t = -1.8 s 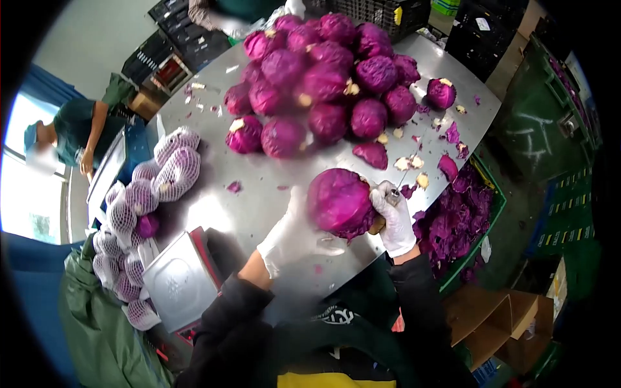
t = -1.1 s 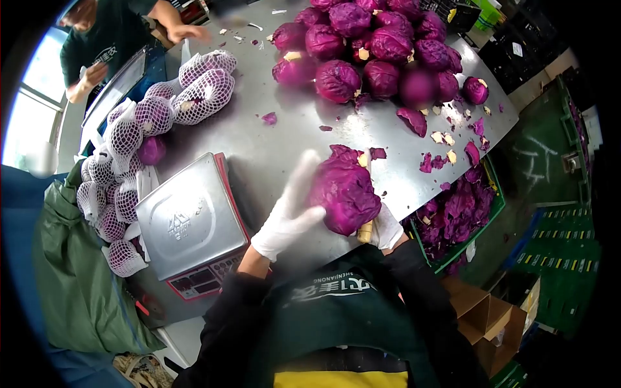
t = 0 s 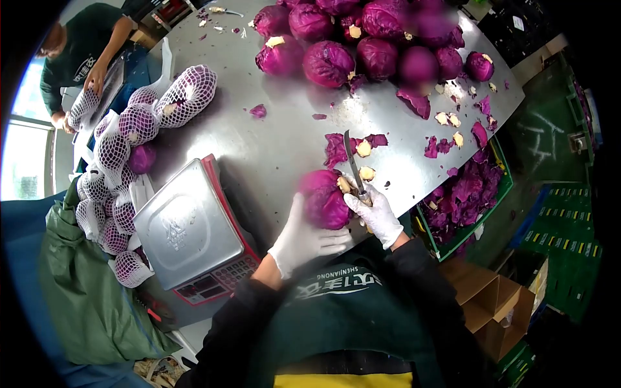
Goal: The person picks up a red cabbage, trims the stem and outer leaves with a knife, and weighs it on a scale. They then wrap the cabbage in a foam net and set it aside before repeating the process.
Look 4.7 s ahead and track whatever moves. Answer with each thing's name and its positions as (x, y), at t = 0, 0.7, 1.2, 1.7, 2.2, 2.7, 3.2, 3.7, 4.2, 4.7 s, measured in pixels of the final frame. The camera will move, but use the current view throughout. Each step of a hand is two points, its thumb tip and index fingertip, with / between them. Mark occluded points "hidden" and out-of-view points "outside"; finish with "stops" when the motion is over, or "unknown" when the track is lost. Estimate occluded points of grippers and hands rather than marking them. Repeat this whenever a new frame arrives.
red cabbage: (325, 199) (325, 202) (326, 201) (333, 208) (305, 202) (304, 207) (304, 212) (302, 203) (287, 199) (219, 215)
knife with wooden handle: (360, 186) (356, 206) (355, 202) (368, 179) (348, 177) (350, 186) (356, 191) (357, 191) (338, 188) (220, 198)
left hand: (303, 192)/(339, 217) (341, 214)/(318, 163) (346, 209)/(317, 167) (352, 224)/(331, 187) (270, 192)/(313, 186) (249, 195)/(290, 183) (256, 198)/(300, 185) (246, 193)/(288, 179) (240, 208)/(257, 167) (161, 249)/(188, 210)
right hand: (344, 199)/(345, 188) (363, 215)/(365, 205) (365, 211)/(366, 206) (374, 194)/(376, 184) (337, 191)/(325, 179) (336, 200)/(329, 189) (344, 209)/(332, 187) (330, 232)/(331, 182) (304, 238)/(309, 175) (216, 240)/(211, 199)

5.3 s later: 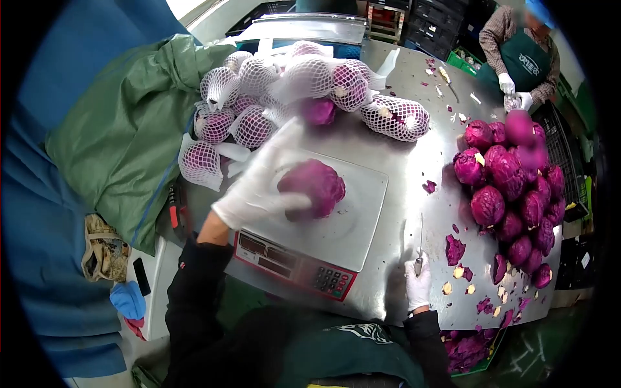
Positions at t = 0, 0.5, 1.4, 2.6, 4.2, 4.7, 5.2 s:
knife with wooden handle: (420, 252) (419, 249) (402, 256) hidden hidden hidden hidden
white foam net sleeve: hidden (255, 156) (211, 180) (446, 318) (386, 269) (310, 189) (316, 199)
left hand: (302, 202)/(296, 131) (233, 176)/(232, 159) (226, 180)/(222, 163) (414, 249)/(407, 242) (357, 289)/(359, 278) (277, 194)/(275, 187) (294, 209)/(294, 190)
right hand: (408, 264)/(417, 252) (415, 267)/(426, 247) (402, 235)/(412, 210) (409, 259)/(409, 242) (399, 274)/(409, 247) (334, 167)/(333, 163) (327, 155)/(317, 153)

